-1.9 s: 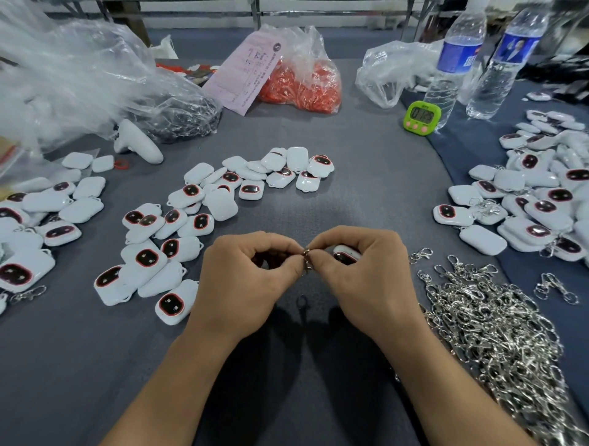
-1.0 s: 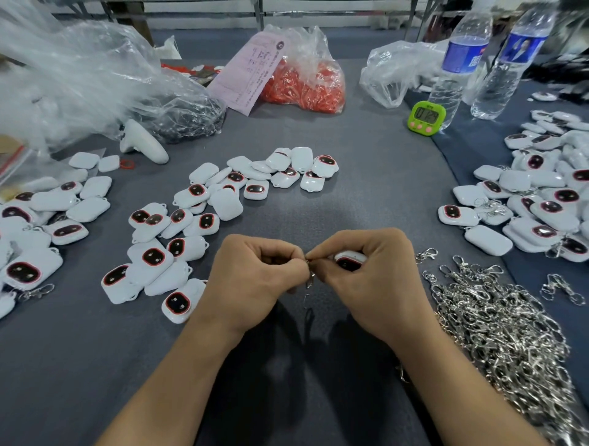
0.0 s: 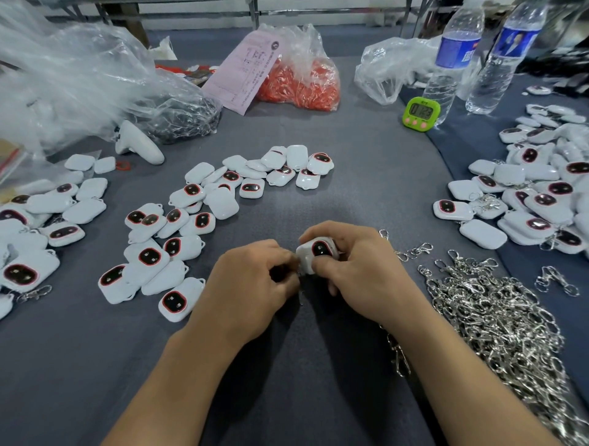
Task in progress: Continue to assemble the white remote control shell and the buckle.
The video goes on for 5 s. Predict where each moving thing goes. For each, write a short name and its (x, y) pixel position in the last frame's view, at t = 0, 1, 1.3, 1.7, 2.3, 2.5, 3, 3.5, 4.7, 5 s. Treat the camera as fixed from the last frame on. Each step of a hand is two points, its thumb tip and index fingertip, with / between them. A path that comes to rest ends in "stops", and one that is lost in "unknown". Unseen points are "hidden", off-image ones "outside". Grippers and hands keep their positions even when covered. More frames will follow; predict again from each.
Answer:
white remote shell with red-rimmed black panel: (317, 254) (327, 253) (325, 247) (327, 243) (333, 243) (323, 243) (332, 242) (331, 241) (340, 259) (352, 256)
silver metal buckle with ring: (297, 265) (308, 271) (304, 259) (303, 253) (312, 252) (312, 253) (311, 256) (315, 262) (306, 268) (311, 266)
left hand: (299, 275)/(305, 272) (313, 256)/(310, 259) (308, 260)/(306, 256) (304, 256)/(307, 261) (316, 254)/(322, 265) (304, 262)/(300, 273) (315, 252)/(324, 265) (321, 253)/(332, 260) (314, 275)/(325, 269) (322, 276)/(337, 257)
right hand: (314, 259)/(302, 248) (327, 260)/(313, 246) (324, 255)/(312, 240) (322, 249)/(314, 234) (330, 246)/(320, 229) (312, 246)/(308, 235) (328, 240)/(317, 223) (328, 241)/(317, 226) (334, 260)/(321, 244) (344, 260)/(331, 250)

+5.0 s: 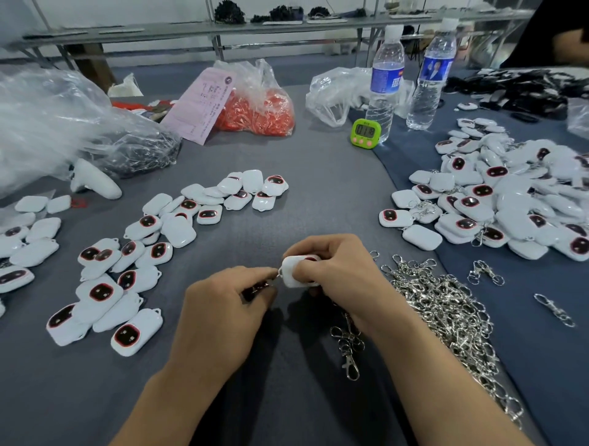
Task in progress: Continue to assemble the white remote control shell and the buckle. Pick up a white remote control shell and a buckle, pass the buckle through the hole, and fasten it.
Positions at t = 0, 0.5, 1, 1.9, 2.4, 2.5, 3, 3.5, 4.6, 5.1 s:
white remote shell with red-rimmed black panel: (301, 270) (301, 265) (532, 218) hidden hidden hidden hidden hidden hidden hidden
white remote shell with red-rimmed black panel: (139, 280) (139, 280) (139, 280) (223, 268) (228, 265) (238, 266) (239, 275) (285, 267) (278, 273) (292, 261)
white remote shell with red-rimmed black panel: (154, 255) (154, 255) (154, 255) (166, 260) stops
plain white remote shell: (179, 231) (179, 231) (179, 231) (217, 234) stops
silver metal buckle with ring: (262, 283) (262, 267) hidden hidden hidden hidden hidden hidden hidden hidden
silver metal buckle with ring: hidden hidden hidden (290, 281) (291, 268) (286, 268) (271, 265) hidden (234, 249) (261, 262)
left hand: (275, 292)/(286, 273) (270, 276)/(268, 249) (257, 284)/(263, 266) (231, 268)/(221, 256) (251, 264)/(231, 244) (260, 269)/(254, 252) (273, 275)/(275, 266) (257, 276)/(260, 267) (233, 251)/(233, 246) (261, 269)/(263, 259)
right hand: (294, 275)/(280, 266) (297, 268)/(284, 257) (323, 249)/(321, 225) (298, 276)/(292, 278) (304, 251)/(301, 248) (293, 254)/(293, 249) (281, 253)/(278, 248) (255, 261)/(252, 271) (260, 264)/(275, 258) (260, 267)/(257, 262)

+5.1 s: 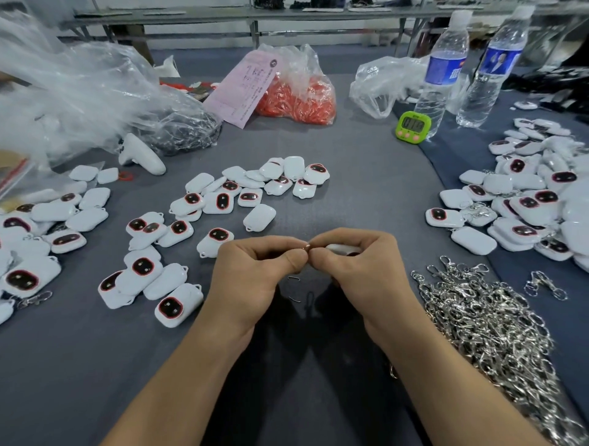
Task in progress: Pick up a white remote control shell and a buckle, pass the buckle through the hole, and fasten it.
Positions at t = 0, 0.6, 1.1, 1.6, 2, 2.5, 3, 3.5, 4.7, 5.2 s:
white remote shell with red-rimmed black panel: (342, 250) (344, 254) (347, 258) (346, 263) (354, 256) (347, 252) (326, 258) (324, 268) (336, 250) (332, 249)
silver metal buckle with ring: (307, 248) (309, 262) (312, 268) (313, 280) (317, 271) (269, 238) (299, 273) (297, 274) (320, 266) (316, 263)
left hand: (306, 256)/(310, 245) (305, 260)/(313, 255) (310, 270)/(317, 264) (305, 286)/(317, 282) (314, 274)/(320, 265) (268, 246)/(272, 242) (305, 275)/(302, 274) (304, 274)/(295, 282) (315, 259)/(320, 252) (306, 267)/(302, 274)
right hand: (305, 253)/(304, 248) (310, 258)/(308, 256) (316, 262)/(310, 260) (315, 276)/(309, 273) (317, 270)/(316, 270) (330, 264)/(326, 225) (316, 261)/(316, 248) (319, 265)/(310, 259) (328, 245)/(321, 240) (323, 247)/(317, 233)

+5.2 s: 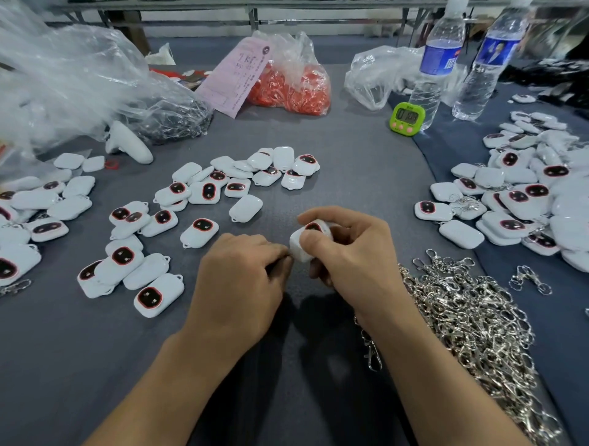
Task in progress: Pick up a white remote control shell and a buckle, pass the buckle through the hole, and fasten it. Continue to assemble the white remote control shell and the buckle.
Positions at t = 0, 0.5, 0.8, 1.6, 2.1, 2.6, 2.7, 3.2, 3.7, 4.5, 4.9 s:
white remote shell with red-rimmed black panel: (310, 240) (316, 238) (316, 232) (322, 237) (298, 247) (453, 212) (485, 204) stops
white remote shell with red-rimmed black panel: (199, 233) (199, 233) (199, 233) (199, 233) (199, 233) (199, 233) (199, 233) (249, 240) (248, 237) (322, 223) (317, 236)
silver metal buckle with ring: hidden hidden hidden hidden hidden (315, 252) (315, 252) (315, 252) (315, 252) (292, 259) (281, 263)
left hand: (288, 259)/(285, 266) (298, 254)/(300, 266) (300, 246)/(307, 244) (308, 252)/(312, 253) (282, 261)/(276, 267) (268, 252)/(269, 244) (253, 250)/(252, 236) (251, 250)/(247, 206) (260, 248)/(251, 255) (282, 254)/(283, 247) (275, 243)/(278, 231)
right hand: (306, 238)/(299, 224) (311, 235)/(304, 221) (314, 227)/(307, 214) (319, 234)/(306, 223) (289, 250)/(283, 243) (387, 195)/(388, 179) (349, 222)/(352, 200) (320, 262)/(301, 269) (310, 240)/(301, 220) (326, 223)/(328, 219) (307, 248)/(319, 238)

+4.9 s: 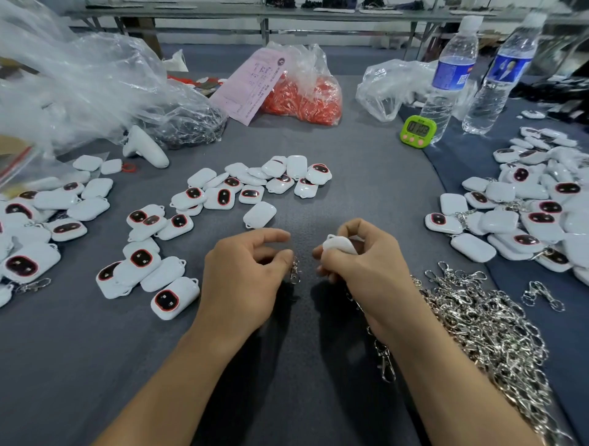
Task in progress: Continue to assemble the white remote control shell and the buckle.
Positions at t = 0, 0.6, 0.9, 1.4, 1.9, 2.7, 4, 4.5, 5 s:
white remote shell with red-rimmed black panel: (340, 247) (342, 252) (346, 250) (343, 254) (342, 257) (340, 253) (330, 254) (324, 264) (324, 266)
silver metal buckle with ring: (294, 270) (307, 264) (307, 265) (306, 265) (307, 268) (308, 266) (304, 272) stops
left hand: (290, 251)/(293, 239) (301, 263)/(311, 250) (306, 272)/(317, 256) (302, 252)/(302, 252) (303, 262)/(309, 242) (304, 263)/(311, 256) (309, 284)/(308, 281) (307, 282)/(310, 280) (309, 277)/(307, 279)
right hand: (321, 257)/(334, 248) (308, 266)/(306, 258) (312, 263)/(310, 257) (310, 258)/(308, 253) (313, 261)/(309, 263) (310, 256)/(302, 256) (320, 258)/(331, 242) (326, 265)/(317, 250) (326, 264)/(318, 254)

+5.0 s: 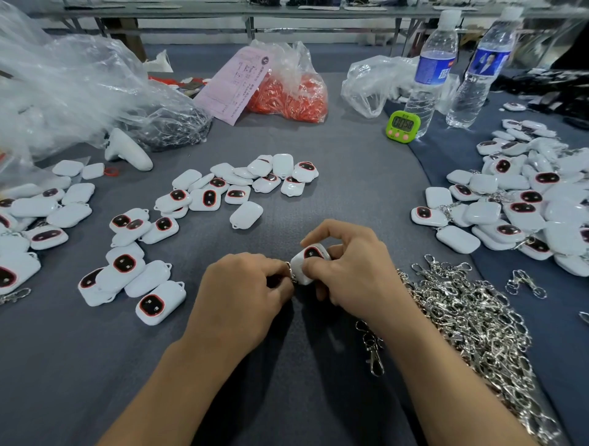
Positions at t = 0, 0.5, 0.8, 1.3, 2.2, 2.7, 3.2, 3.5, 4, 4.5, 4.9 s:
white remote shell with red-rimmed black panel: (309, 263) (314, 252) (318, 249) (314, 254) (315, 250) (338, 254) (315, 281) (317, 279) (328, 275) (332, 265) (331, 256)
silver metal buckle with ring: (291, 272) (293, 263) (298, 252) (291, 280) (294, 266) (286, 270) (291, 253) (294, 253) (295, 267) (289, 258) (278, 260)
left hand: (296, 275)/(295, 278) (292, 266)/(292, 265) (294, 256)/(297, 252) (299, 263)/(302, 261) (298, 252)/(296, 239) (288, 253)/(288, 239) (291, 259)/(294, 248) (292, 264)/(298, 256) (291, 279)/(297, 273) (283, 275)/(287, 280) (274, 265)/(275, 271)
right hand: (313, 262)/(305, 251) (313, 254)/(313, 241) (313, 248)/(312, 239) (316, 256)/(309, 240) (312, 252)/(304, 240) (324, 243)/(337, 240) (297, 252)/(289, 251) (301, 250)/(292, 244) (303, 262)/(291, 263) (295, 258)/(289, 257) (316, 227)/(304, 241)

